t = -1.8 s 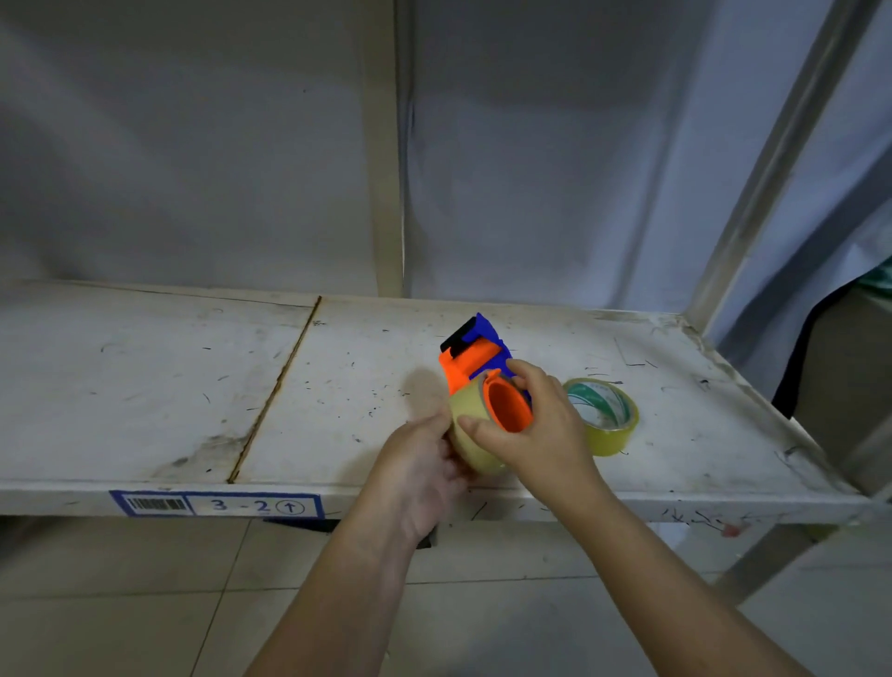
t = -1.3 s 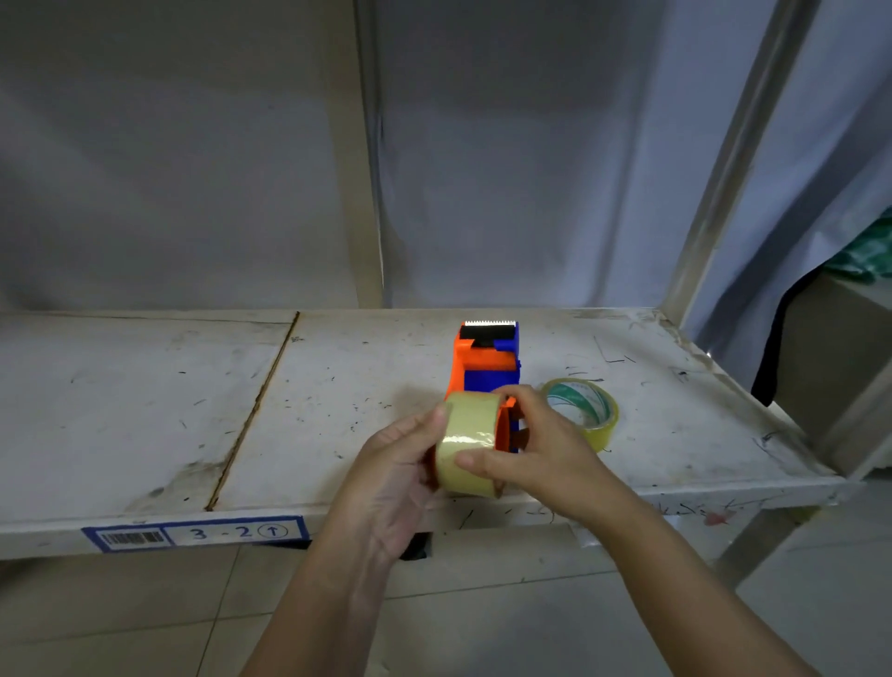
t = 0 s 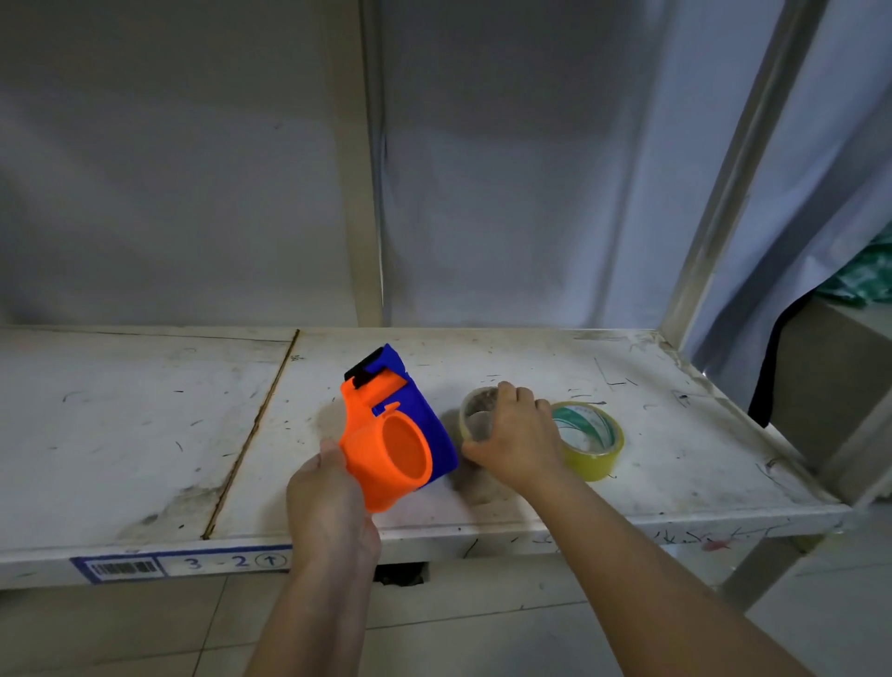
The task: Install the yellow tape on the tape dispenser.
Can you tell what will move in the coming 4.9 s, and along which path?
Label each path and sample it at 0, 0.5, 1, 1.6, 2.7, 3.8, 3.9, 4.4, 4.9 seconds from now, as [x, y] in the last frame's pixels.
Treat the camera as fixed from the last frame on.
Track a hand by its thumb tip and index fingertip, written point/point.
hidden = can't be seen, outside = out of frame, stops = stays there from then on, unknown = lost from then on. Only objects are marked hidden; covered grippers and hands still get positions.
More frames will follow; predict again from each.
orange and blue tape dispenser: [394, 426] [408, 431] [417, 435] [415, 423] [414, 430] [458, 391] [460, 390] [483, 398] [464, 450]
yellow tape roll: [584, 440] [584, 440] [583, 431] [554, 409] [519, 438] [499, 428] [488, 429] [479, 442] [430, 454]
left hand: [333, 435]/[350, 443] [349, 440]/[370, 445] [358, 440]/[366, 442] [354, 430]/[371, 431] [412, 395]/[444, 416] [424, 405]/[426, 375] [423, 403]/[430, 374] [422, 409]/[470, 384] [383, 394]/[407, 391]
right hand: [462, 438]/[498, 389] [492, 423]/[522, 379] [588, 444]/[590, 445] [591, 389]/[549, 397] [567, 375]/[528, 440] [521, 377]/[492, 385] [486, 399]/[480, 389] [470, 417]/[477, 388] [534, 399]/[540, 418]

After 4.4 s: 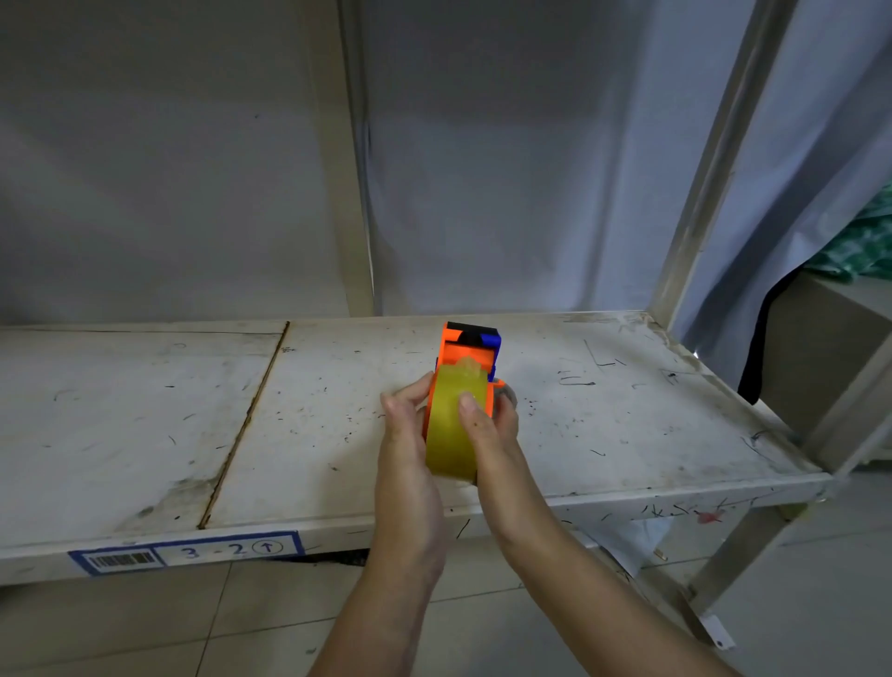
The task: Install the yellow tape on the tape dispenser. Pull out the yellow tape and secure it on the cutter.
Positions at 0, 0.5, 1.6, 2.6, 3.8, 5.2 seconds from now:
orange and blue tape dispenser: [466, 380] [450, 432] [432, 467] [428, 472] [431, 478] [445, 466]
yellow tape roll: [457, 420] [412, 434] [397, 451] [388, 454] [394, 456] [415, 459]
left hand: [404, 392]/[454, 366] [369, 380]/[392, 376] [407, 447]/[387, 402] [378, 448]/[370, 411] [383, 448]/[373, 411] [454, 486]/[426, 411]
right hand: [453, 398]/[462, 371] [519, 381]/[526, 399] [409, 503]/[405, 538] [537, 408]/[548, 429] [468, 455]/[478, 461] [487, 457]/[495, 428]

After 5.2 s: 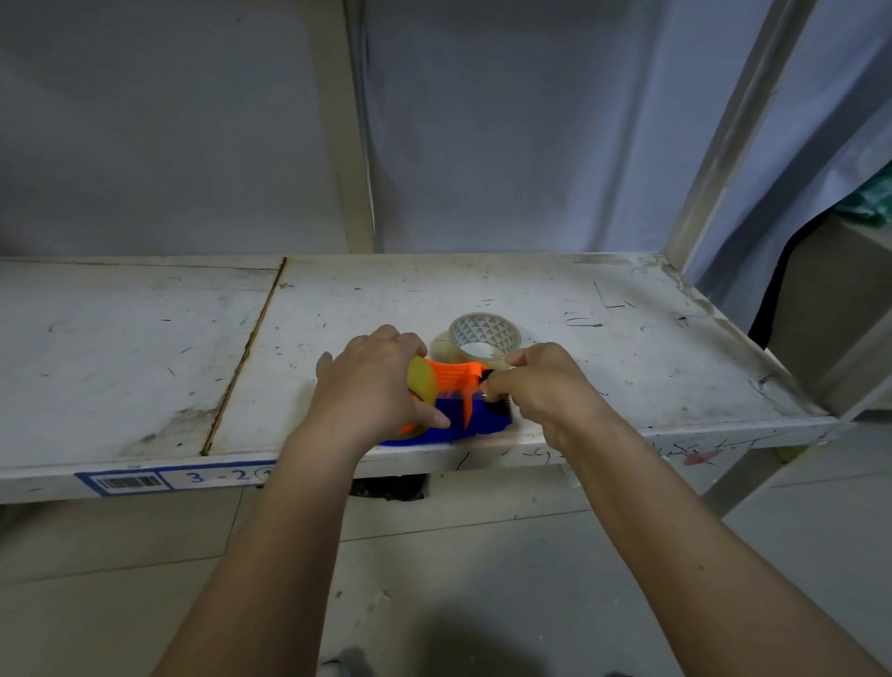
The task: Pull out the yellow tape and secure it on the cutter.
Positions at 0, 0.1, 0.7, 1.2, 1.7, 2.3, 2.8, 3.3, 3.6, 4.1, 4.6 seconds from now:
orange and blue tape dispenser: [446, 401] [448, 400] [456, 404] [457, 404] [457, 402] [456, 393] [464, 363] [459, 367] [462, 370] [445, 355] [428, 346]
yellow tape roll: [415, 391] [418, 392] [429, 391] [427, 393] [425, 394] [411, 394] [429, 394] [439, 414] [441, 419] [430, 401] [418, 390]
left hand: [454, 419]/[427, 346] [457, 418]/[430, 349] [462, 417]/[440, 355] [463, 417]/[441, 355] [463, 416]/[440, 354] [452, 405]/[426, 345] [460, 389]/[435, 347] [449, 378]/[447, 364] [456, 381]/[464, 377] [439, 356]/[442, 357] [426, 335]/[422, 353]
right hand: [488, 393]/[498, 365] [493, 386]/[502, 360] [514, 380]/[527, 355] [545, 388]/[548, 364] [585, 378]/[582, 355] [588, 381]/[574, 376] [535, 347]/[540, 343] [504, 336]/[504, 336] [497, 345]/[492, 327] [514, 338]/[494, 312] [442, 389]/[458, 359]

